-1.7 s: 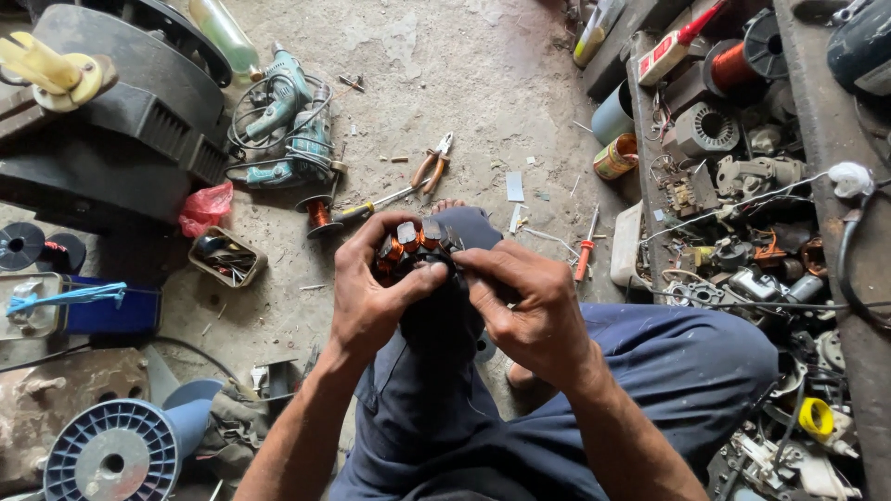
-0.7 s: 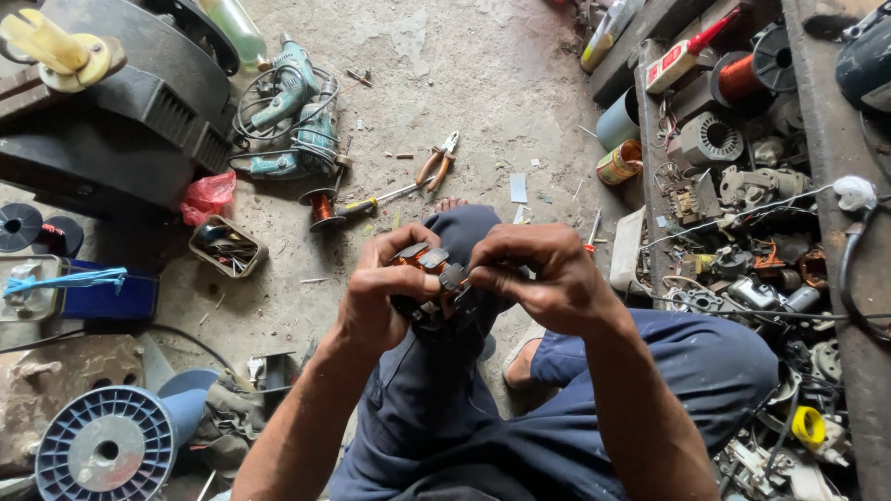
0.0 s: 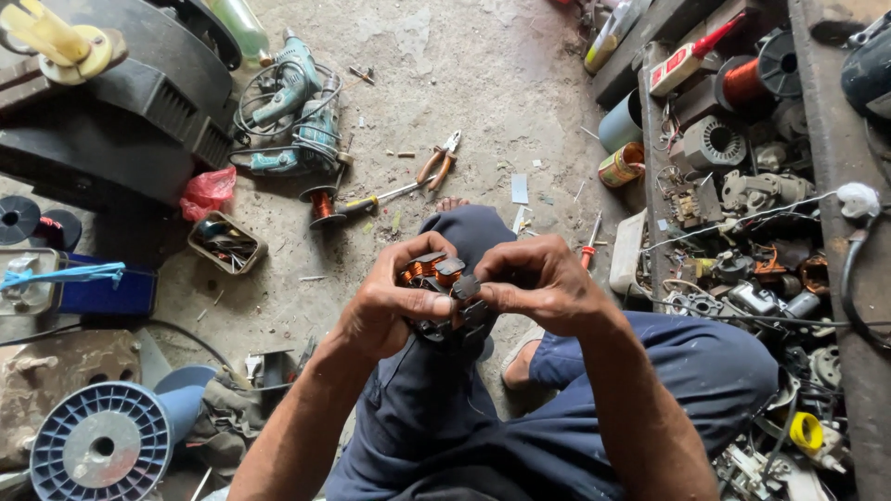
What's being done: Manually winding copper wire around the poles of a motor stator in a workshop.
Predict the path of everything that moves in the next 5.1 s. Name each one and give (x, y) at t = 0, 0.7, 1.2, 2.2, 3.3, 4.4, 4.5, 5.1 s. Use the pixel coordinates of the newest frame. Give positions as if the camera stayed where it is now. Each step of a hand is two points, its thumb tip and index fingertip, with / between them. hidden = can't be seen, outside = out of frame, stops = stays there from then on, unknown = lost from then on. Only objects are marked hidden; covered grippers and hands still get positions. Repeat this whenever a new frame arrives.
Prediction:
motor stator with copper wire windings: (443, 295) (445, 300) (452, 308) (456, 256) (451, 251) (448, 287) (449, 288) (455, 302)
left hand: (452, 306)/(457, 270) (461, 334)/(461, 284) (477, 340)/(472, 299) (484, 273)/(469, 220) (467, 268)/(461, 227) (473, 284)/(468, 258) (475, 286)/(468, 260) (486, 329)/(477, 285)
right hand: (479, 297)/(483, 301) (490, 306)/(489, 308) (492, 305)/(488, 308) (504, 273)/(490, 265) (493, 267)/(483, 268) (493, 280)/(495, 280) (490, 285)/(492, 287) (493, 285)/(496, 291)

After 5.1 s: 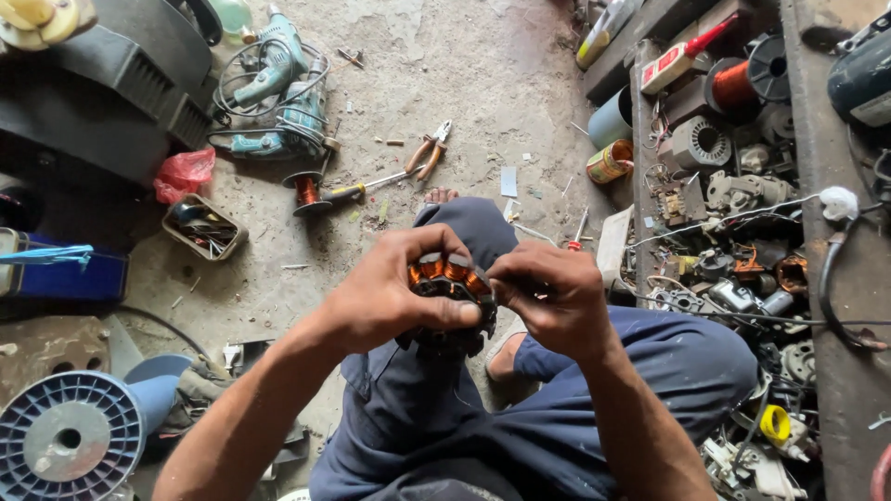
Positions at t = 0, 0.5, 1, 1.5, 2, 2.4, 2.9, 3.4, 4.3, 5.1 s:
motor stator with copper wire windings: (448, 295) (455, 288) (456, 253) (444, 246) (429, 247) (443, 283) (443, 298) (448, 299) (451, 258) (428, 252)
left hand: (480, 323)/(471, 278) (474, 316)/(471, 245) (480, 270)/(481, 214) (473, 261)/(463, 214) (463, 255)/(440, 228) (467, 278)/(463, 255) (468, 310)/(469, 270) (462, 319)/(463, 265) (470, 274)/(471, 220) (459, 263)/(440, 235)
right hand: (486, 278)/(489, 285) (501, 261)/(494, 270) (502, 271)/(491, 264) (495, 269)/(483, 263) (481, 273)/(470, 269) (490, 279)/(490, 285) (488, 294)/(485, 298) (493, 278)/(484, 288) (490, 268)/(477, 262) (477, 274)/(464, 270)

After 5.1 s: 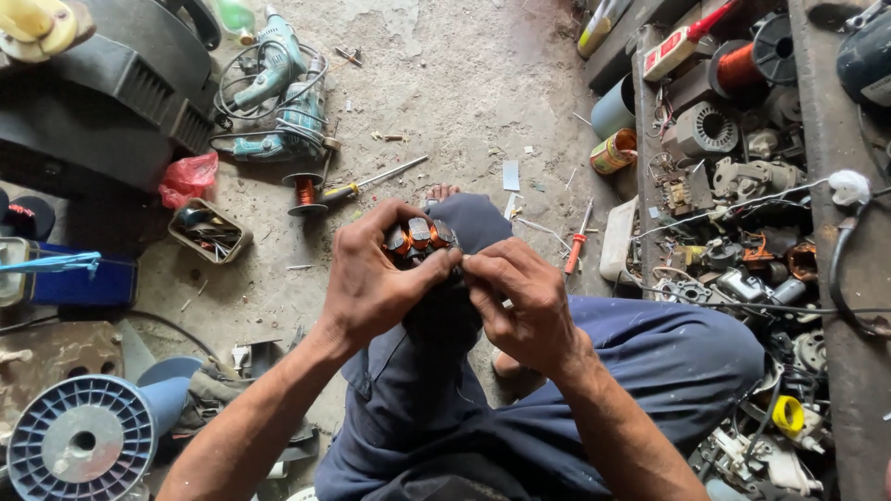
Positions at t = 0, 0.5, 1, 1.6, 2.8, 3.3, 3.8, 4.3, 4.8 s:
motor stator with copper wire windings: (422, 248) (429, 279) (426, 282) (451, 288) (437, 238) (440, 273) (447, 292) (449, 259) (435, 259)
left hand: (454, 258)/(434, 231) (457, 268)/(450, 250) (452, 276)/(451, 252) (474, 318)/(473, 256) (471, 248)/(446, 204) (461, 266)/(472, 235) (468, 322)/(462, 281) (473, 276)/(468, 230) (478, 281)/(456, 243)
right hand: (471, 269)/(458, 266) (482, 274)/(482, 274) (471, 277)/(470, 277) (497, 261)/(492, 269) (498, 257)/(479, 255) (488, 272)/(491, 264) (490, 269)/(484, 276) (502, 269)/(486, 262) (493, 287)/(479, 284)

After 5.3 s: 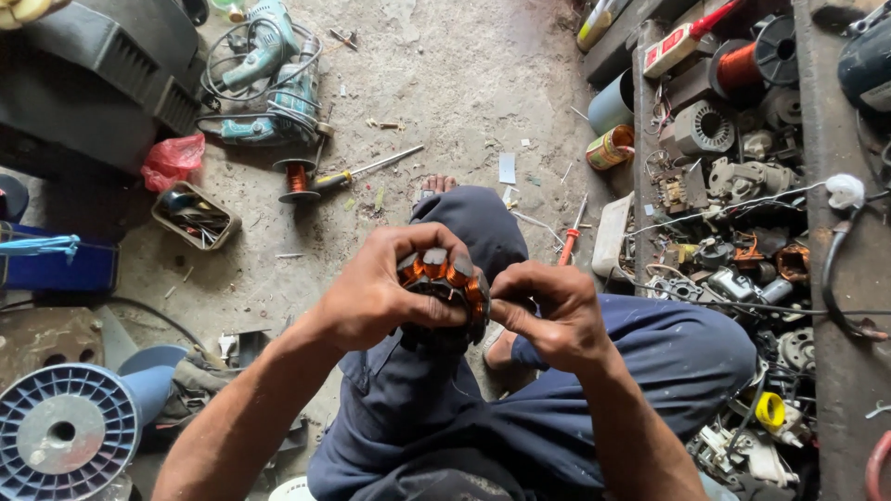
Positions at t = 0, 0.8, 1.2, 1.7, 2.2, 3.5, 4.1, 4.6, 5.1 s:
motor stator with copper wire windings: (441, 289) (458, 273) (451, 256) (451, 298) (456, 305) (464, 305) (468, 268) (462, 273) (469, 305)
left hand: (477, 322)/(471, 275) (475, 297)/(476, 252) (474, 275)/(465, 236) (489, 333)/(481, 287) (474, 338)/(472, 296) (496, 345)/(487, 297) (487, 288)/(486, 247) (495, 303)/(480, 256) (499, 340)/(489, 296)
right hand: (488, 306)/(493, 305) (503, 280)/(490, 281) (508, 285)/(496, 279) (497, 323)/(502, 318) (497, 291)/(490, 297) (499, 309)/(501, 307) (525, 283)/(509, 280) (514, 314)/(511, 303) (511, 288)/(511, 286)

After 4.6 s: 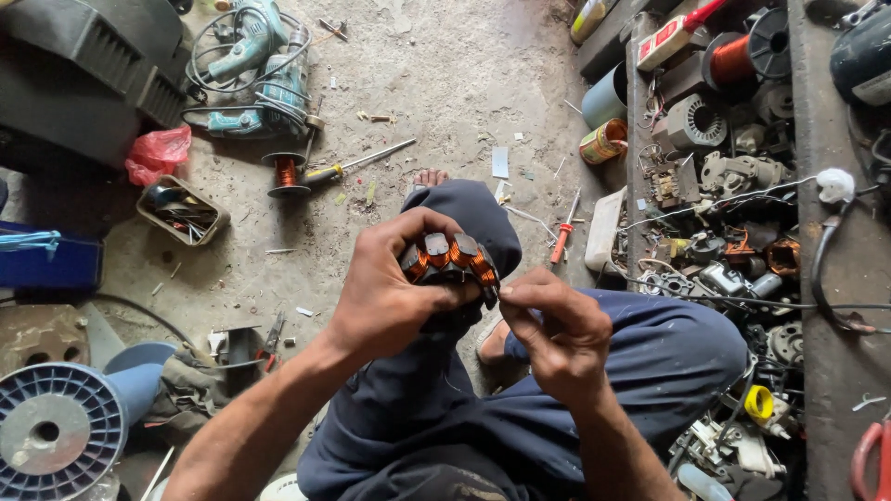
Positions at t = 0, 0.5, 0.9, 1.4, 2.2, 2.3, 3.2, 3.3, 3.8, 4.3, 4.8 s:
motor stator with copper wire windings: (450, 267) (457, 299) (451, 263) (442, 264) (464, 218) (461, 221) (464, 218) (467, 220) (461, 210) (466, 213) (469, 214)
left hand: (484, 296)/(469, 249) (488, 334)/(478, 290) (473, 283)/(466, 245) (481, 286)/(465, 244) (484, 244)/(485, 194) (482, 245)/(482, 197) (488, 242)/(480, 195) (486, 243)/(483, 198) (481, 234)/(478, 189) (484, 241)/(485, 192) (486, 240)/(488, 194)
right hand: (503, 307)/(500, 297) (501, 281)/(501, 279) (503, 288)/(496, 286) (494, 298)/(494, 290) (520, 240)/(503, 233) (519, 244)/(502, 232) (524, 246)/(507, 234) (523, 248)/(505, 239) (520, 248)/(506, 240) (529, 234)/(512, 230) (529, 240)/(509, 238)

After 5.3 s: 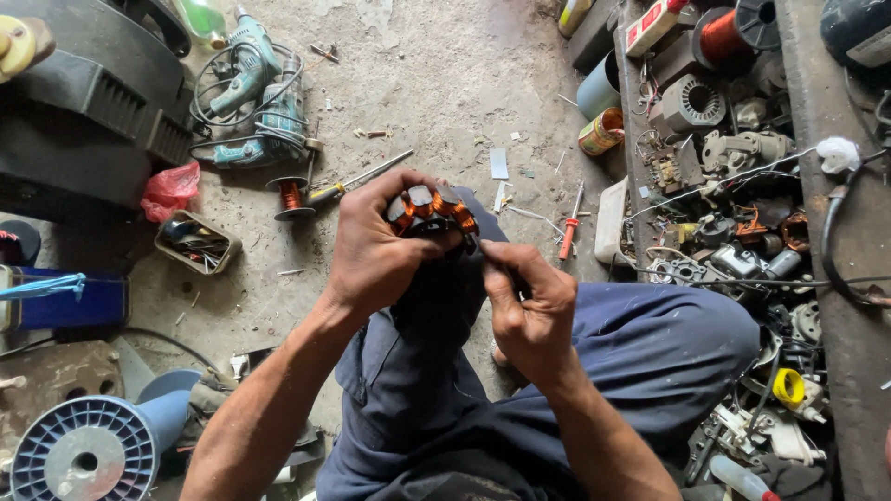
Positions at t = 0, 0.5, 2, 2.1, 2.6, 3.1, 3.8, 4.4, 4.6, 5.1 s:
motor stator with copper wire windings: (433, 223) (424, 234) (462, 265) (461, 253) (456, 226) (445, 242) (458, 271) (455, 247) (449, 256) (458, 289)
left hand: (465, 242)/(443, 200) (466, 244)/(439, 204) (488, 289)/(486, 249) (485, 276)/(480, 236) (489, 248)/(469, 209) (481, 262)/(460, 215) (483, 303)/(481, 256) (489, 270)/(469, 229) (493, 278)/(473, 230) (486, 332)/(486, 281)
right hand: (491, 260)/(481, 253) (489, 261)/(483, 253) (504, 254)/(500, 257) (511, 249)/(496, 250) (523, 257)/(504, 249) (497, 271)/(493, 263) (506, 257)/(504, 259) (511, 283)/(498, 276) (504, 290)/(501, 281) (496, 294)/(495, 292)

